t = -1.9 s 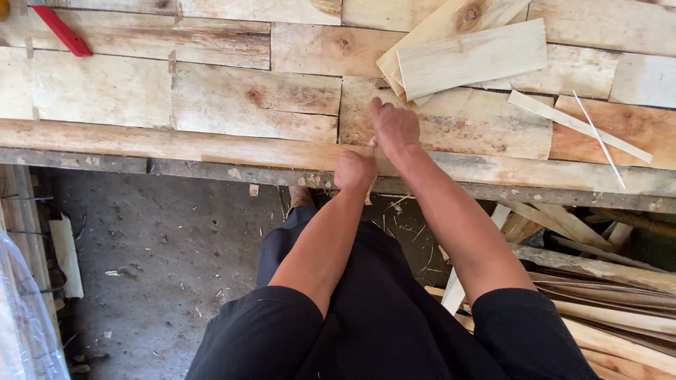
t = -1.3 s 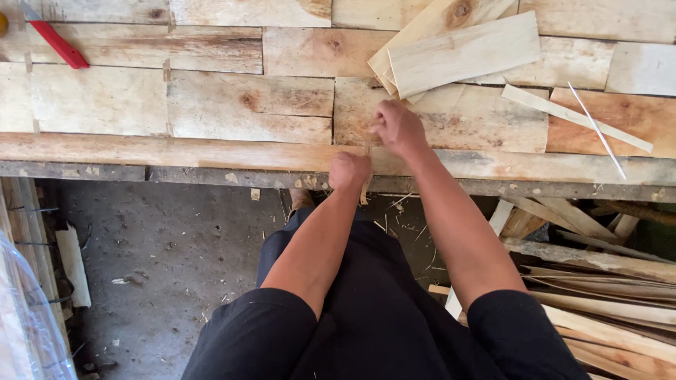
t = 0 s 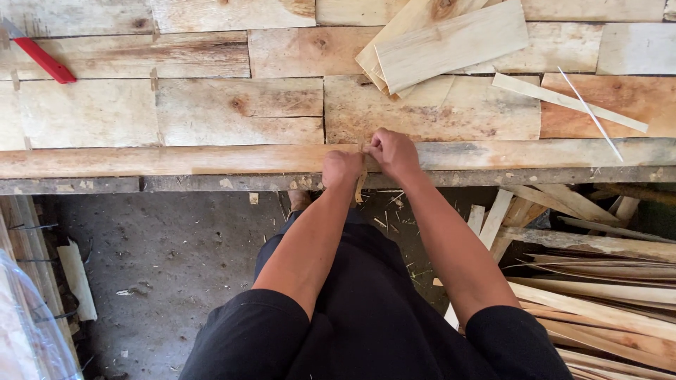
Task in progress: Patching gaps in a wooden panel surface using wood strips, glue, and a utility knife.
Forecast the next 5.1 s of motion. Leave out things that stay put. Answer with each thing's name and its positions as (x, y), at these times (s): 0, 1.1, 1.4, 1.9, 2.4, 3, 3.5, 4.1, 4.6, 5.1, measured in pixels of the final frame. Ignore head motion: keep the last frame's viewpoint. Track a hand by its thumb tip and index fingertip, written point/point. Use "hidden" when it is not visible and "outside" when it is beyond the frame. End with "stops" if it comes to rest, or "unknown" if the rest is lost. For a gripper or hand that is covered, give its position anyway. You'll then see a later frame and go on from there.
strip of brown paper tape: (361, 177) (362, 177) (365, 172) (365, 169) (367, 170) (368, 169) (365, 167) (366, 168) (367, 164) hidden
left hand: (361, 153)/(347, 162) (367, 154)/(348, 170) (363, 170)/(356, 182) (363, 176)/(362, 185) (362, 176)/(361, 180) (364, 167)/(363, 184) (362, 176)/(360, 184) (367, 166)/(362, 170) (366, 165)/(363, 169) (384, 200)/(382, 203)
right hand: (365, 150)/(375, 149) (363, 152)/(378, 147) (363, 153)/(379, 148) (363, 151)/(380, 148) (363, 150)/(380, 147) (364, 164)/(379, 145) (361, 167)/(378, 137) stops

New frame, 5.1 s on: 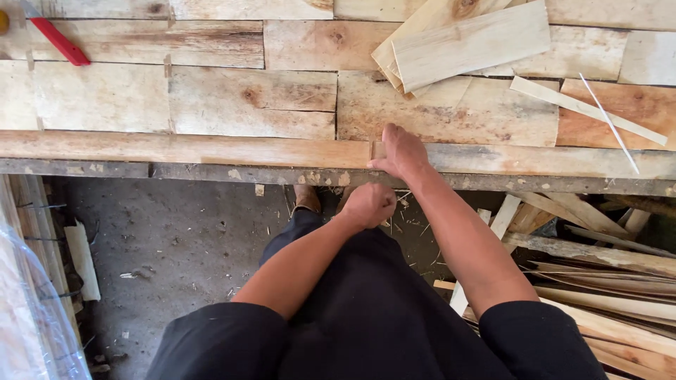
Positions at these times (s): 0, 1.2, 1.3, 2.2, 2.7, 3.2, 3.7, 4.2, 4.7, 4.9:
strip of brown paper tape: hidden (268, 177) (268, 176) (381, 167) (392, 163) (410, 166) (521, 150) (430, 132) (436, 132) (441, 152)
left hand: (391, 206)/(389, 208) (260, 164)/(262, 167) (259, 162)/(262, 164) (369, 168)/(373, 148) (374, 180)/(379, 153) (371, 189)/(395, 163) (351, 174)/(355, 157) (390, 208)/(400, 172) stops
right hand: (369, 168)/(390, 141) (370, 155)/(393, 140) (370, 159)/(392, 141) (404, 168)/(395, 166) (403, 173)/(400, 170) (428, 169)/(426, 170) (529, 154)/(529, 157) (440, 174)/(447, 138) (446, 173)/(456, 139) (452, 163)/(455, 158)

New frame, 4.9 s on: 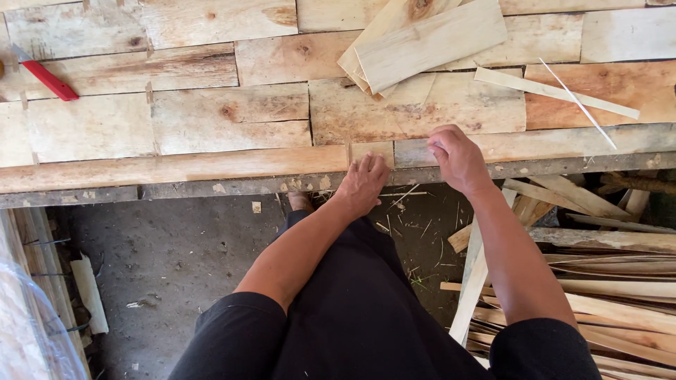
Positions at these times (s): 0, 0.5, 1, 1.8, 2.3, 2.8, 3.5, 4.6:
strip of brown paper tape: (418, 137) (401, 155) (400, 153) (399, 151) (398, 153) (398, 153) (398, 149) (411, 146)
left hand: (379, 204)/(386, 165) (380, 206)/(386, 164) (372, 192)/(390, 160) (383, 180)/(391, 159) (383, 183)/(391, 159) (384, 182)/(391, 157) (384, 181)/(390, 158) (386, 194)/(385, 152)
right hand: (430, 147)/(432, 141) (417, 141)/(410, 140) (409, 134)/(405, 133) (401, 132)/(403, 131) (392, 145)/(400, 131) (393, 145)/(406, 130) (395, 140)/(410, 114) (400, 164)/(405, 108)

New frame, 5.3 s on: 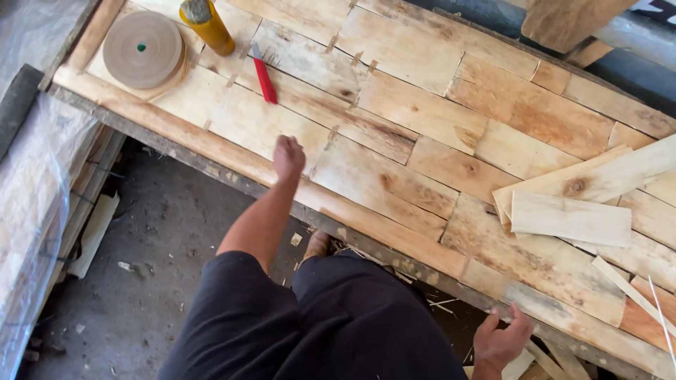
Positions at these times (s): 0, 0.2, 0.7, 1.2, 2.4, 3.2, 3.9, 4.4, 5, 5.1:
red utility knife: (263, 75) (263, 75) (278, 75) (401, 173) (577, 298) (559, 288) (563, 292) (559, 288) (578, 291) (566, 291)
left hand: (292, 137)/(293, 143) (281, 96)/(275, 105) (288, 91)/(277, 87) (396, 189)/(395, 182) (463, 331)/(500, 308) (465, 328)/(502, 305) (473, 326)/(506, 299) (474, 332)/(505, 302) stops
right hand: (495, 310)/(512, 305) (466, 310)/(483, 307) (445, 305)/(461, 299) (421, 246)/(422, 236) (539, 294)/(541, 291) (526, 291)/(530, 290) (528, 295)/(533, 294) (527, 295)/(531, 292) (540, 291)/(545, 288) (529, 296)/(534, 293)

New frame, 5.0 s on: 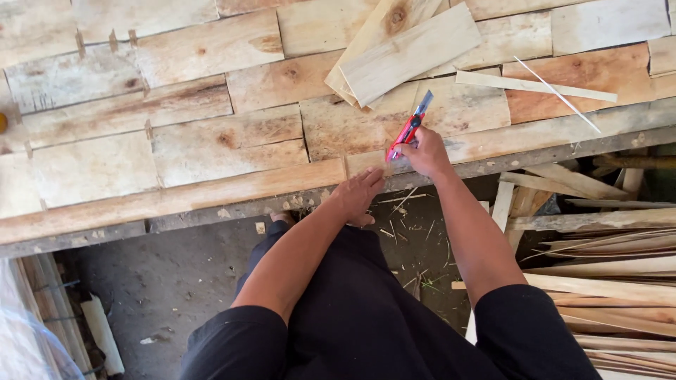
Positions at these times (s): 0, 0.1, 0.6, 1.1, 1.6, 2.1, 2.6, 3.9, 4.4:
red utility knife: (409, 128) (405, 134) (416, 120) (416, 119) (409, 122) (411, 129) (414, 137) (374, 141) (364, 147)
left hand: (370, 223)/(382, 179) (368, 222)/(382, 179) (369, 228)/(382, 184) (370, 230)/(381, 187) (365, 229)/(380, 186) (365, 230)/(379, 186) (369, 232)/(381, 186) (352, 222)/(349, 185) (346, 223)/(339, 185)
right hand: (397, 147)/(402, 142) (396, 158)/(400, 152) (399, 137)/(405, 134) (396, 133)/(402, 131) (393, 139)/(401, 136) (395, 146)/(402, 142) (398, 156)/(405, 150) (360, 159)/(365, 156) (355, 168)/(360, 162)

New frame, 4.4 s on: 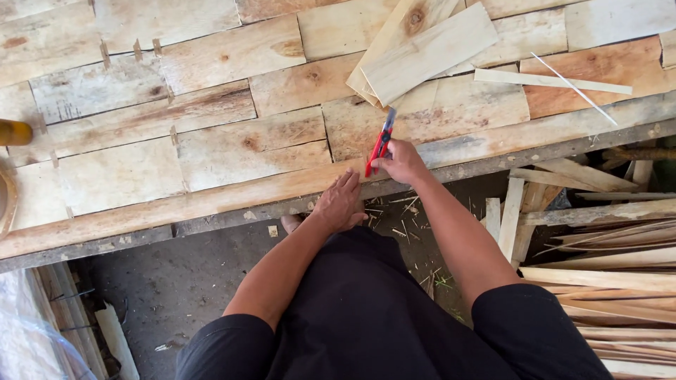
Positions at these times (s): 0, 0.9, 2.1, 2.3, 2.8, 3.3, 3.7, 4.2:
red utility knife: (380, 142) (386, 146) (394, 131) (401, 128) (399, 137) (289, 152) (198, 168) (201, 163)
left hand: (365, 219)/(357, 181) (359, 223)/(364, 181) (356, 218)/(365, 180) (359, 222)/(366, 180) (360, 224)/(360, 182) (218, 208)/(193, 193) (183, 210)/(156, 186) (181, 210)/(155, 187)
right hand: (372, 164)/(377, 158) (379, 167)/(386, 159) (381, 150)/(388, 146) (383, 141)/(388, 138) (380, 145)/(387, 143) (275, 170)/(278, 159) (194, 189)/(201, 179) (196, 184)/(202, 179)

